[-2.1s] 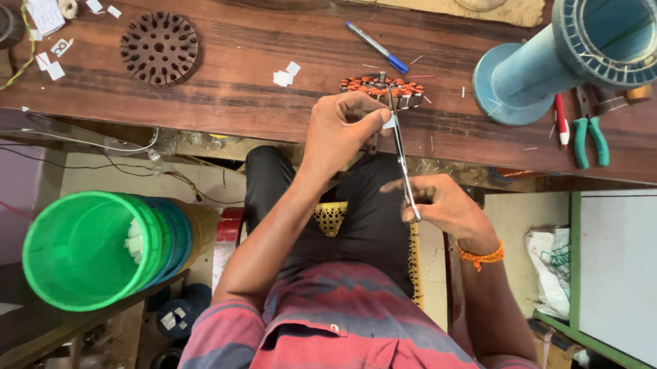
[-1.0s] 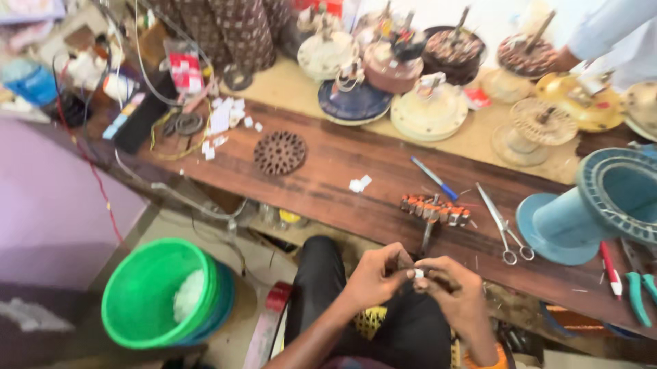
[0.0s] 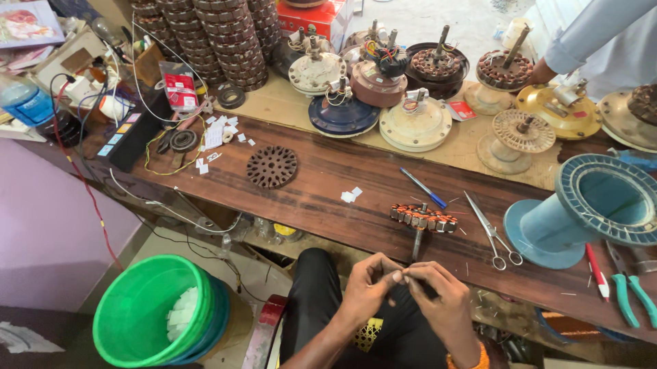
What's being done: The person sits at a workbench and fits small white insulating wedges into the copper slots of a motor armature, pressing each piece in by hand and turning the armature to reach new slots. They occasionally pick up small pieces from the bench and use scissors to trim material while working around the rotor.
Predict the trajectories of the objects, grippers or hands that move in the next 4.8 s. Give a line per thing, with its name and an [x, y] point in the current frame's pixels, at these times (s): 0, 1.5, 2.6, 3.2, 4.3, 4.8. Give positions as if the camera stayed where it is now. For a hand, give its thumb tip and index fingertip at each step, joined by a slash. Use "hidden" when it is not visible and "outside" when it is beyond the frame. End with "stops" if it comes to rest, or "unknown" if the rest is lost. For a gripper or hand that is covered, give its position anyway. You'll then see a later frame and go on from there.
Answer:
copper-wound motor armature with shaft: [423, 219] [423, 219] [423, 219] [423, 219] [423, 219] [424, 235]
small white insulating piece: [402, 276] [395, 286] [405, 290] [398, 299] [446, 327] [433, 356]
left hand: [404, 270]/[405, 270] [391, 286]/[392, 283] [400, 289]/[400, 284] [394, 310]/[395, 294] [403, 286]/[408, 261] [416, 250]/[439, 217]
right hand: [409, 281]/[411, 272] [401, 289]/[404, 279] [411, 287]/[409, 284] [405, 299]/[407, 298] [451, 328]/[445, 313] [438, 358]/[433, 342]

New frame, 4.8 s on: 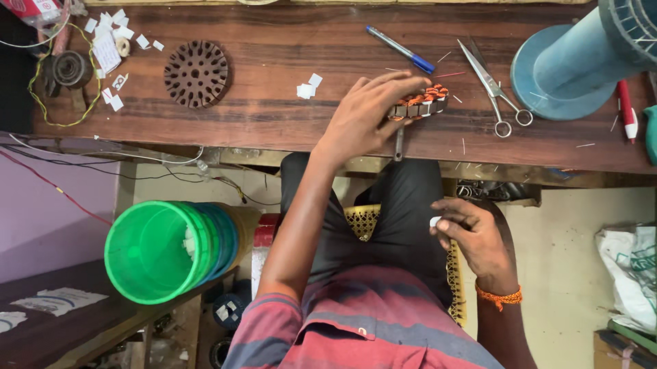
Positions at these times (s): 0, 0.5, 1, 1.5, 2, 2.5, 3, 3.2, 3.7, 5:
copper-wound motor armature with shaft: [411, 105] [409, 78] [409, 77] [406, 78] [417, 80] [416, 80] [417, 82] [418, 82] [411, 89] [416, 102]
small white insulating piece: [435, 221] [456, 120] [422, 105] [423, 100] [442, 65] [436, 71] [436, 71] [437, 67] [432, 86] [428, 104]
left hand: [405, 123]/[429, 73] [418, 89]/outside [420, 93]/[406, 16] [417, 93]/[422, 60] [423, 86]/[430, 52] [426, 82]/[433, 48] [433, 85]/[437, 48] [432, 92]/[435, 36] [423, 92]/[432, 72] [399, 115]/[436, 80]
right hand: [440, 223]/[434, 209] [461, 116]/[469, 112] [424, 95]/[432, 96] [420, 88]/[432, 87] [449, 67]/[458, 60] [449, 70]/[445, 64] [448, 73]/[444, 60] [448, 70]/[446, 56] [446, 86]/[445, 76] [428, 105]/[450, 71]

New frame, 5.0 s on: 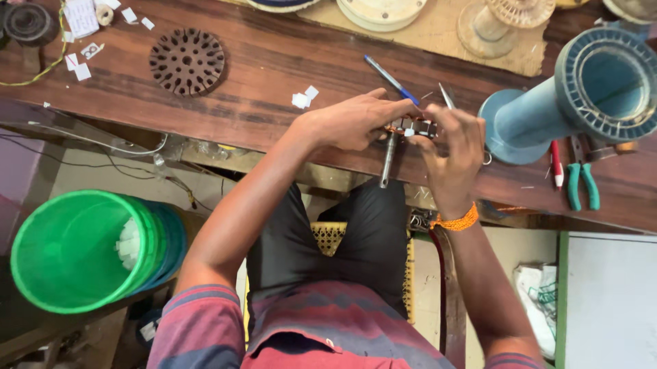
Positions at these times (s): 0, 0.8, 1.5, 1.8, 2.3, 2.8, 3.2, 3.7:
steel scissors: [452, 105] [452, 105] [452, 105] [452, 105] [456, 132] [461, 133] [470, 132] [456, 129]
copper-wound motor armature with shaft: [404, 127] [397, 139] [401, 130] [402, 118] [398, 129] stops
small white insulating piece: [410, 132] [398, 151] hidden hidden hidden hidden hidden hidden
small white insulating piece: [311, 92] [311, 92] [311, 92] [311, 92] [311, 92] [326, 129] [336, 152] [312, 169]
left hand: [378, 139]/[414, 114] [396, 153]/[386, 131] [391, 139]/[396, 115] [389, 132]/[402, 108] [392, 155]/[398, 111] [311, 108]/[319, 88] [332, 180]/[332, 156] [309, 160]/[309, 153]
right hand: [409, 133]/[432, 107] [397, 151]/[407, 127] [432, 144]/[446, 111] [473, 154]/[463, 152] [474, 158]/[471, 152] [477, 162]/[475, 156] [470, 159]/[482, 150] [463, 150]/[465, 147]

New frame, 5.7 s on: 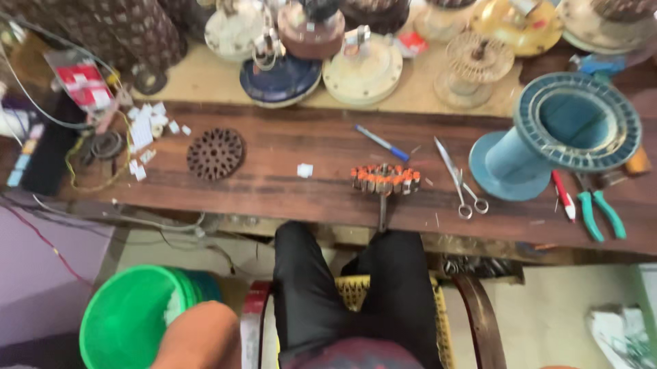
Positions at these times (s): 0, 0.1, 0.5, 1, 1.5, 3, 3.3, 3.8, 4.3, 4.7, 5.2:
steel scissors: [457, 178] [457, 178] [460, 180] [474, 208] [509, 214] [407, 248] [411, 253] [498, 197] [449, 176] stops
small white insulating piece: hidden hidden [338, 248] [408, 287] [397, 249] [397, 219] [400, 226] [404, 280] [401, 284] [398, 275] [400, 286]
right hand: [568, 316]/[561, 297] [517, 268]/[502, 245] [469, 208]/[480, 193] [482, 238]/[491, 210] [481, 240]/[497, 208] [415, 306]/[397, 274] [421, 311]/[404, 282] [497, 240]/[508, 210] [444, 252]/[434, 233] [404, 277]/[405, 270] [406, 291]/[407, 283]

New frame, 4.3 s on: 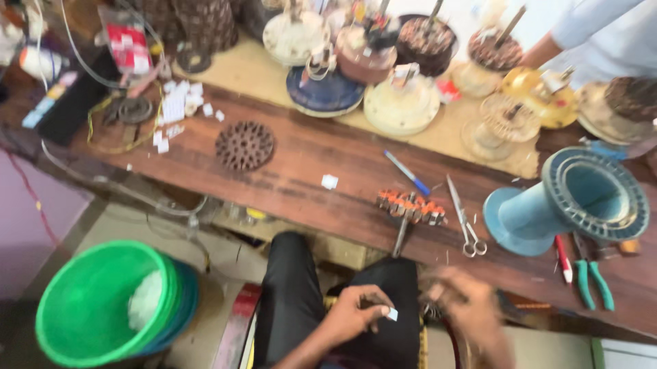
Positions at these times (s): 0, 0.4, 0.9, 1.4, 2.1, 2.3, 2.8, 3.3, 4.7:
small white insulating piece: [392, 314] [390, 304] [391, 316] [372, 300] [376, 275] [366, 270] [376, 285] [367, 277] [370, 270]
left hand: [389, 309]/[392, 308] [384, 302]/[386, 302] [385, 311]/[387, 312] [372, 295]/[374, 297] [370, 283]/[368, 274] [368, 272]/[365, 268] [370, 280]/[378, 277] [362, 277]/[362, 275] [363, 272]/[363, 271]
right hand: [438, 290]/[431, 269] [394, 308]/[396, 301] [396, 322]/[400, 314] [383, 303]/[382, 297] [376, 266]/[375, 262] [421, 274]/[419, 232] [443, 300]/[418, 269] [373, 281]/[376, 275] [374, 275]/[374, 267]

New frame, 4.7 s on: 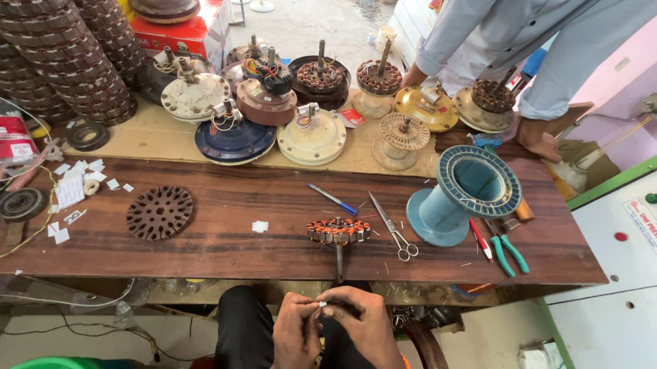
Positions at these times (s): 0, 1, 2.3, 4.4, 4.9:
small white insulating piece: [322, 304] hidden [341, 352] hidden [338, 342]
left hand: [317, 308]/[316, 307] [314, 319]/[319, 304] [335, 346]/[336, 341] [342, 324]/[344, 315] [334, 279]/[347, 243]
right hand: [327, 308]/[325, 299] [517, 321]/[526, 353] [339, 344]/[342, 342] [312, 322]/[309, 319] [326, 327]/[322, 328]

